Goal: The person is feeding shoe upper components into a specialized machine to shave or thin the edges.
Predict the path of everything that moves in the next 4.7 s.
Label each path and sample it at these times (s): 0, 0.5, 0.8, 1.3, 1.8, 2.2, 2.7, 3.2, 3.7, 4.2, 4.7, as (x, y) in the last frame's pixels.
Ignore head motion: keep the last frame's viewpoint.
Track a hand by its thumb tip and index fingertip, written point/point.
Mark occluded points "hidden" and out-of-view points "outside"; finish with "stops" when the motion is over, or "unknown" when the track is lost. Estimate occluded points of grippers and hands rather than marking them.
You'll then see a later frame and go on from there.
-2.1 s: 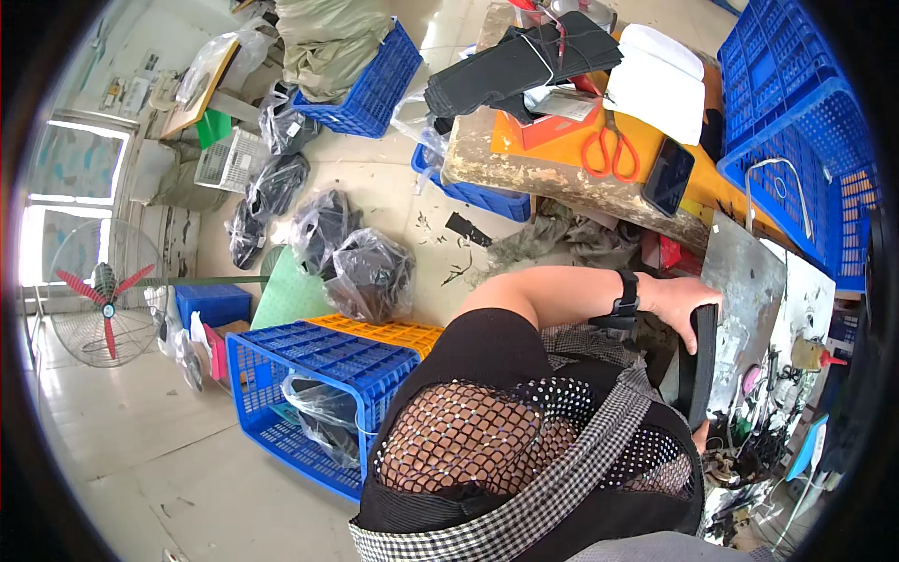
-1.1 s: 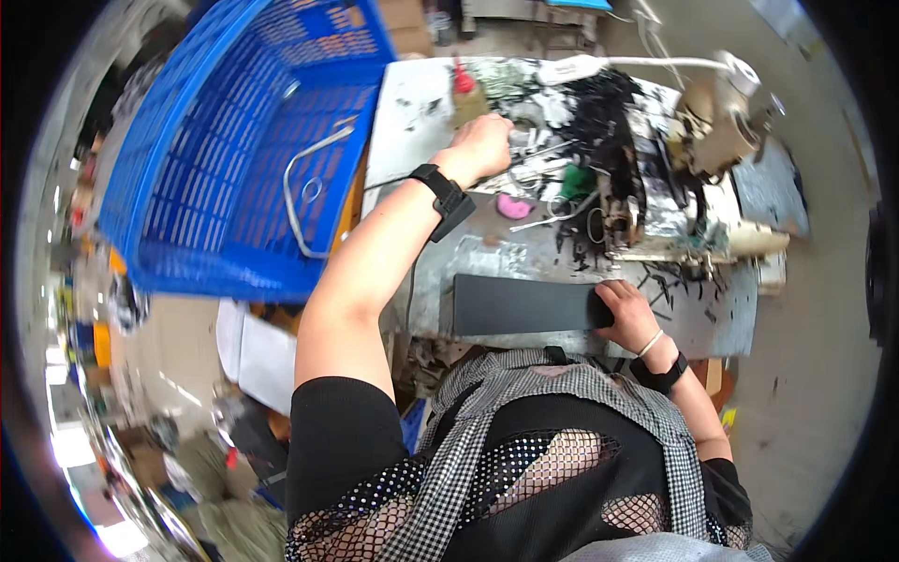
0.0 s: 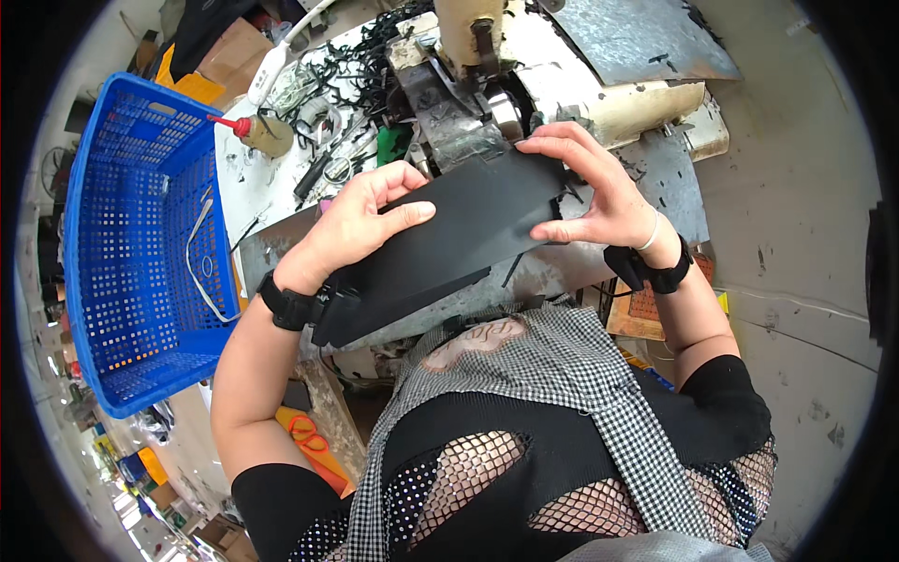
stack of black shoe upper pieces: (442, 246) (404, 287) stops
small stack of black shoe upper pieces: hidden (445, 209) (465, 187) (445, 199) (468, 190) (442, 187) (440, 195) (462, 183) (458, 182) (440, 179) (449, 186)
black shoe upper piece: hidden (454, 172) (485, 147) (627, 39) (621, 25) hidden hidden hidden hidden hidden hidden
black shoe upper piece: hidden hidden hidden (451, 176) (527, 132) (624, 24) hidden hidden hidden hidden hidden
black shoe upper piece: hidden hidden hidden hidden hidden (446, 166) (602, 59) (638, 38) hidden hidden hidden
black shoe upper piece: hidden hidden hidden hidden hidden hidden (449, 175) (506, 143) (634, 47) hidden hidden
black shoe upper piece: hidden hidden hidden hidden hidden hidden hidden hidden (478, 151) (628, 32) (642, 48)
left hand: (430, 213)/(429, 199) (431, 165)/(413, 176) (456, 146)/(439, 156) (427, 164)/(420, 168) (460, 151)/(449, 153) (426, 154)/(416, 162) (420, 166)/(426, 159) (448, 158)/(449, 148) (440, 147)/(434, 152) (422, 157)/(420, 157) (426, 163)/(424, 164)
right hand: (543, 233)/(524, 151) (544, 168)/(525, 146) (574, 132)/(559, 113) (668, 63)/(677, 48) (599, 108)/(585, 89) (640, 80)/(649, 40) (667, 72)/(661, 56) (607, 112)/(591, 91) (579, 142)/(569, 112) (659, 71)/(658, 31) (591, 151)/(582, 111)

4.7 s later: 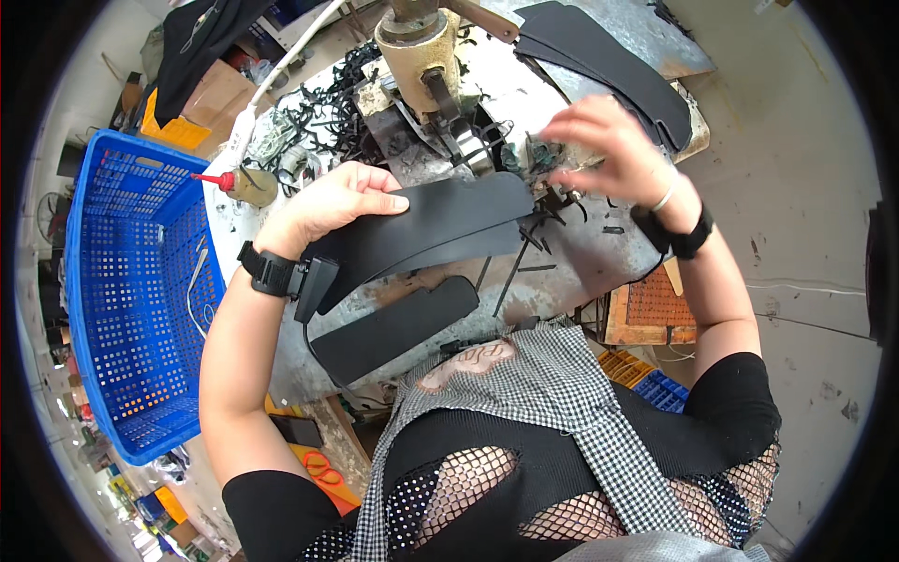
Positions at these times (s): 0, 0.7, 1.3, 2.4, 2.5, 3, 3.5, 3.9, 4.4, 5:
stack of black shoe upper pieces: (395, 327) (395, 327) (395, 327) (403, 326) (404, 321) (413, 337) (427, 279) (418, 252) (444, 235) (425, 244)
small stack of black shoe upper pieces: (428, 228) (422, 240) (448, 198) (610, 67) (603, 65) hidden hidden hidden hidden hidden
black shoe upper piece: hidden hidden hidden hidden hidden hidden hidden (412, 227) (438, 202) (594, 51)
left hand: (402, 210)/(401, 210) (394, 221)/(395, 219) (426, 186)/(420, 190) (400, 313)/(389, 279) (397, 330)/(390, 299) (404, 339)/(400, 321) (411, 247)/(408, 241) (416, 214)/(407, 225) (440, 183)/(429, 196) (415, 210)/(411, 215)
right hand: (563, 178)/(550, 139) (593, 144)/(594, 135) (573, 131)/(556, 118) (669, 74)/(667, 53) (635, 79)/(648, 54) (599, 112)/(597, 84) (530, 241)/(492, 206) (507, 223)/(485, 202) (525, 175)/(511, 158) (620, 78)/(620, 53)

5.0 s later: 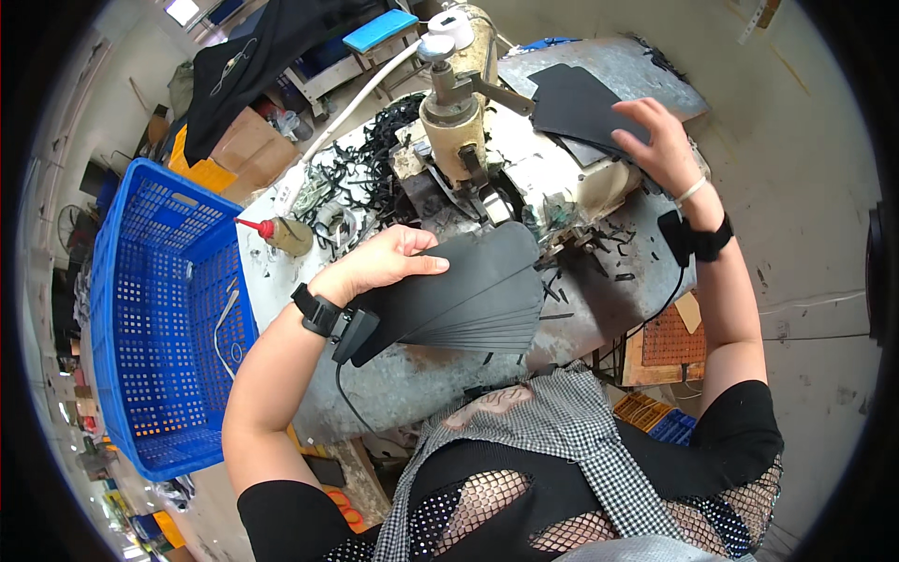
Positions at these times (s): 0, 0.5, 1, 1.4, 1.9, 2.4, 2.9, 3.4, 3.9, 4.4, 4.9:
black shoe upper piece: (449, 277) (457, 265) (585, 138) (609, 128) hidden hidden hidden hidden hidden hidden hidden
black shoe upper piece: hidden hidden hidden (439, 283) (463, 259) (599, 134) (587, 131) (587, 131) (587, 131) hidden hidden
black shoe upper piece: hidden hidden hidden hidden hidden hidden (452, 286) (448, 265) (449, 267) (585, 131) (597, 137)
black shoe upper piece: hidden hidden hidden hidden hidden hidden hidden hidden hidden (450, 277) (465, 260)
left hand: (446, 266)/(442, 270) (460, 249)/(452, 255) (445, 268)/(442, 264) (436, 268)/(425, 277) (461, 245)/(451, 255) (440, 269)/(436, 271) (439, 269)/(432, 279) (435, 249)/(427, 261) (445, 248)/(434, 258) (432, 268)/(433, 264) (464, 237)/(450, 248)
right hand: (620, 135)/(620, 111) (554, 239)/(526, 207) (615, 152)/(610, 135) (559, 223)/(549, 169) (561, 214)/(537, 199) (646, 131)/(644, 111) (592, 173)/(588, 140) (550, 262)/(528, 231) (548, 232)/(528, 219) (648, 133)/(639, 116) (555, 238)/(527, 207)

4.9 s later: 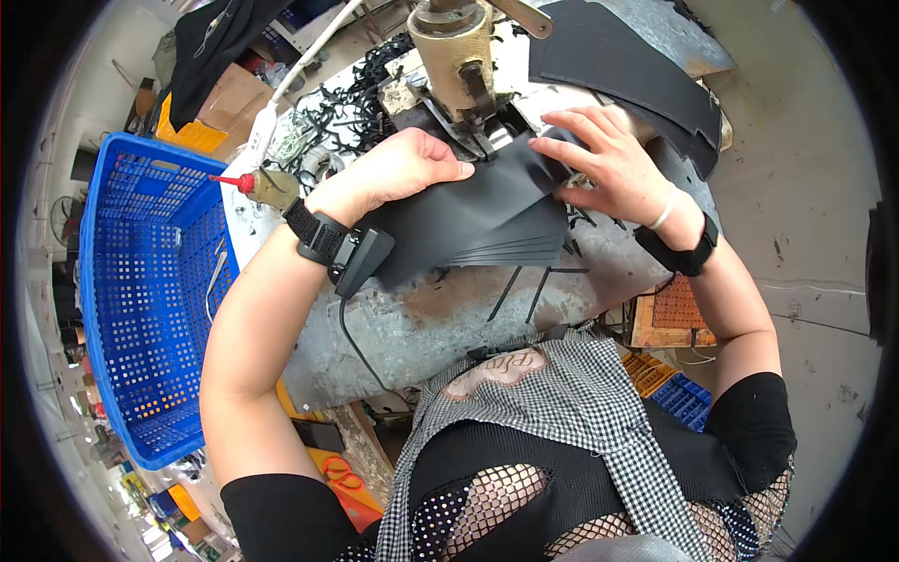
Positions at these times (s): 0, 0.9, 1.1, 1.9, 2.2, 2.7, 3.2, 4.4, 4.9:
stack of black shoe upper pieces: (478, 236) (448, 252) (448, 251) (449, 246) (449, 247) (481, 238) (442, 241) (460, 224) (443, 240)
black shoe upper piece: (471, 204) (620, 66) (623, 62) (638, 67) (638, 67) (638, 67) hidden hidden hidden
black shoe upper piece: hidden (451, 232) (451, 233) (449, 225) (450, 227) (480, 197) (635, 53) (634, 62) hidden
black shoe upper piece: hidden hidden hidden hidden hidden hidden hidden (460, 204) (562, 129)
left hand: (468, 179)/(452, 191) (429, 223)/(424, 226) (434, 221)/(429, 225) (438, 208)/(421, 221) (435, 208)/(422, 219) (458, 180)/(438, 195) (422, 212)/(421, 213) (459, 184)/(448, 189) (448, 217)/(451, 201)
right hand: (573, 183)/(542, 145) (613, 89)/(615, 52) (609, 72)/(615, 39) (610, 128)/(611, 108) (614, 138)/(615, 122) (572, 185)/(556, 164) (674, 68)/(678, 44) (576, 179)/(549, 135) (651, 83)/(640, 75)

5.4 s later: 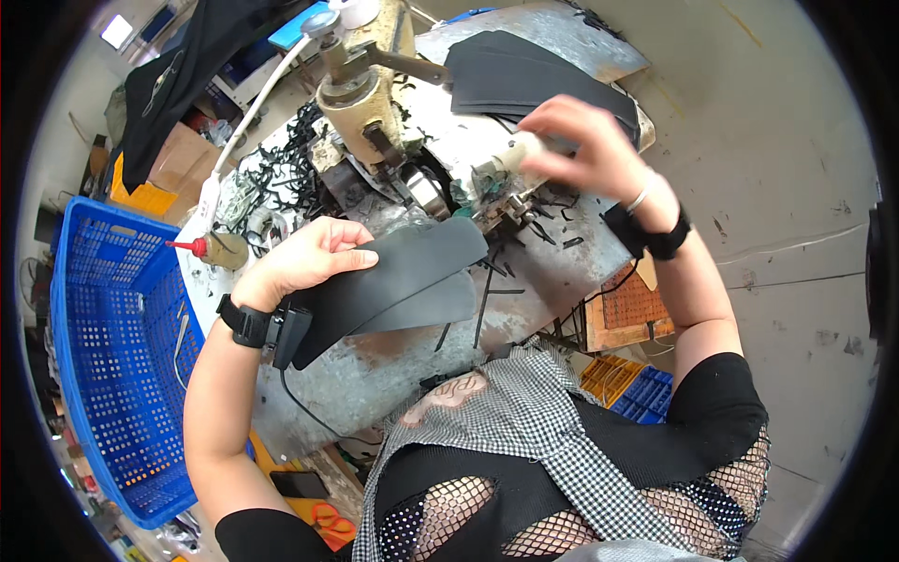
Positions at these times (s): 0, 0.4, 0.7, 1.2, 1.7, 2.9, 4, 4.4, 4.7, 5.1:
stack of black shoe upper pieces: (396, 285) (397, 301) (383, 301) (358, 288) (368, 258) (549, 120) (365, 383) (341, 396) (343, 408) (310, 405)
black shoe upper piece: (393, 274) (379, 284) (366, 280) (468, 178) (531, 84) hidden hidden hidden hidden hidden
left hand: (373, 264)/(375, 261) (373, 265)/(377, 265) (360, 266)/(353, 278) (367, 260)/(362, 257) (378, 230)/(372, 226) (557, 144)/(559, 150) (378, 379)/(375, 343) (364, 403)/(342, 365) (373, 404)/(356, 367) (334, 407)/(312, 382)
right hand: (530, 164)/(528, 129) (465, 263)/(441, 251) (459, 251)/(432, 235) (538, 128)/(526, 117) (501, 232)/(473, 178) (542, 106)/(559, 100) (542, 227)/(483, 234) (420, 332)/(414, 319) (415, 341)/(417, 325) (386, 307)/(388, 297)

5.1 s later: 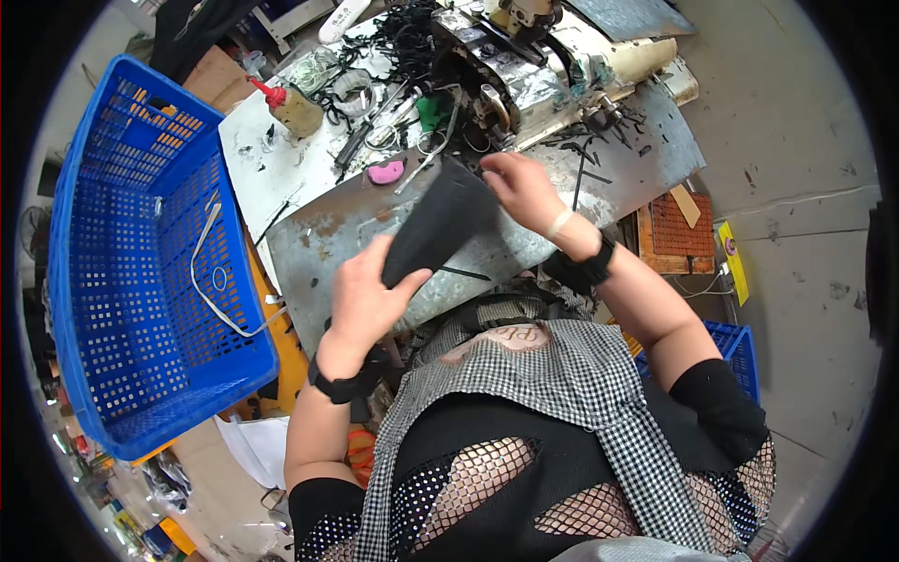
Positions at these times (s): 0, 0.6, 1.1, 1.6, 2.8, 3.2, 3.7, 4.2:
stack of black shoe upper pieces: (435, 229) (377, 258) (648, 259) (719, 346) (718, 382) (714, 393) stops
white rubber band: hidden hidden hidden (754, 358) (718, 392) (713, 403) stops
clear plastic bag of bundles: hidden hidden (712, 415) (712, 415) (707, 402) (689, 395) (707, 398) (715, 415)
left hand: (425, 273)/(400, 243) (411, 284)/(403, 256) (575, 284)/(580, 250) (681, 328)/(698, 295) (703, 379)/(697, 375) (708, 359)/(721, 362) (752, 355)/(752, 349) (740, 400)/(740, 397)
right hand: (488, 175)/(487, 168) (479, 172)/(481, 173) (603, 232)/(598, 247) (695, 404)/(697, 356) (683, 438)/(685, 435) (682, 430)/(684, 429) (666, 426)/(669, 426) (705, 435)/(708, 437)

